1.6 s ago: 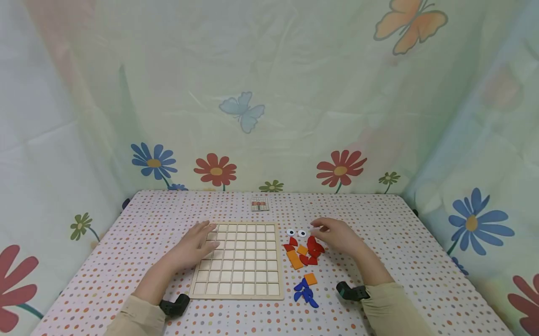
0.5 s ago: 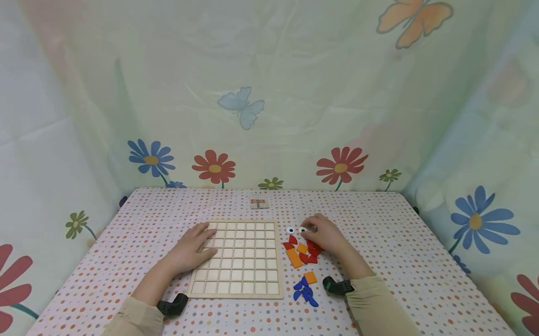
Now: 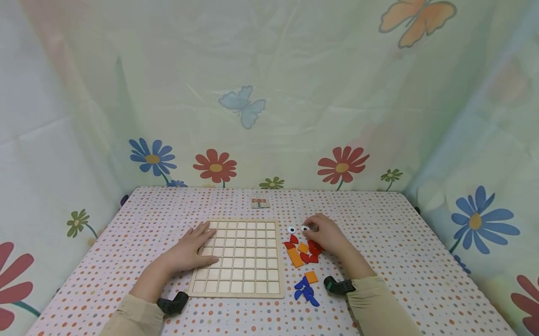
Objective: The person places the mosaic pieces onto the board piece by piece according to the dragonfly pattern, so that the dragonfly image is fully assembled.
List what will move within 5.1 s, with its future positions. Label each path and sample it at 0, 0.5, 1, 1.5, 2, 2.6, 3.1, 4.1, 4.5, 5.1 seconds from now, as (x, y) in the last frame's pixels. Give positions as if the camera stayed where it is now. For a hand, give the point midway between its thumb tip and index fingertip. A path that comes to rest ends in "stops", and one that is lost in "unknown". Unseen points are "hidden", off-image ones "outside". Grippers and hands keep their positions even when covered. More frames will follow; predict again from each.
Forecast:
white eye tile: (305, 229) (303, 223) (270, 223) (240, 227) (232, 232) stops
right hand: (315, 229) (312, 225) (278, 224) (246, 229) (242, 233) (243, 232) (269, 221) (304, 228) stops

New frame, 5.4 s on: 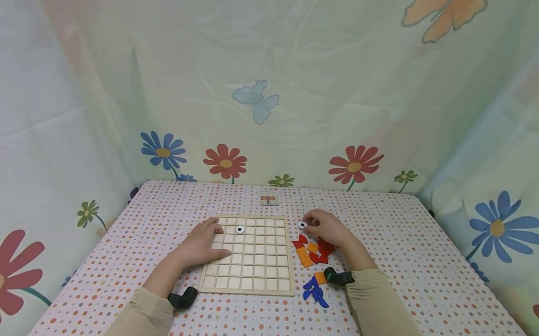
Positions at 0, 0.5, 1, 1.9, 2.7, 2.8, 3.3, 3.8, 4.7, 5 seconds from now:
white eye tile: (302, 225) (289, 219) (263, 223) (249, 229) stops
right hand: (314, 225) (300, 220) (275, 224) (261, 230) (299, 221) (306, 223) (331, 231) (334, 235) (331, 233) (329, 231)

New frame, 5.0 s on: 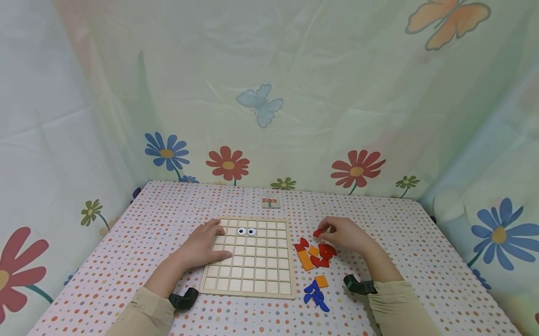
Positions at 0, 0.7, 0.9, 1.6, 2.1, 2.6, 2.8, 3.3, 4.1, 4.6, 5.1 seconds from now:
red quarter-circle tile: (318, 232) (279, 227) (263, 230) (240, 240) stops
right hand: (330, 234) (291, 229) (275, 232) (253, 240) (254, 240) (284, 231) (305, 232) (340, 247) stops

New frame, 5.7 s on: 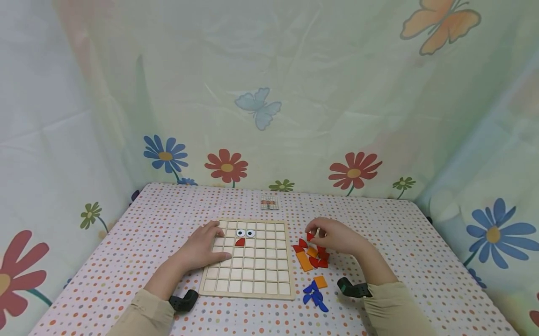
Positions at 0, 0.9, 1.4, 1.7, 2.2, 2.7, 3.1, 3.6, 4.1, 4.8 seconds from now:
red quarter-circle tile: (310, 237) (260, 239) (251, 241) stops
right hand: (320, 238) (269, 239) (261, 242) (259, 242) (258, 242) (270, 234) (307, 232) (329, 240) (332, 247) (333, 245)

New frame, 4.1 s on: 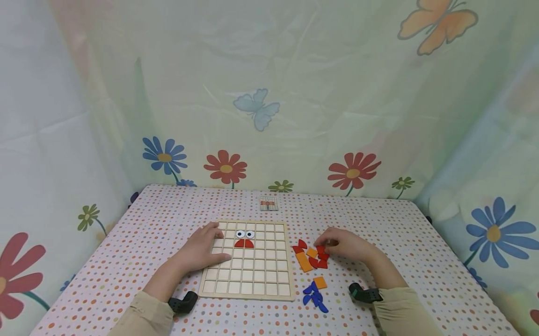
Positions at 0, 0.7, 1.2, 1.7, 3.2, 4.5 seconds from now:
red quarter-circle tile: (320, 248) (319, 246) (319, 244) (317, 243) (249, 243) (239, 251)
right hand: (332, 247) (333, 246) (329, 246) (329, 244) (260, 245) (249, 253)

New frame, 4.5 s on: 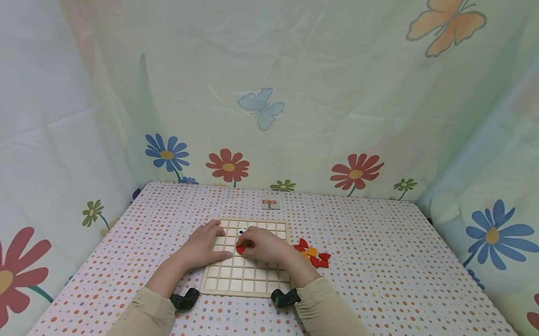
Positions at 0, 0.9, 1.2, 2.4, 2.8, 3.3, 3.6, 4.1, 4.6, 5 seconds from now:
right hand: (250, 251) (296, 237) (320, 239) (334, 252) stops

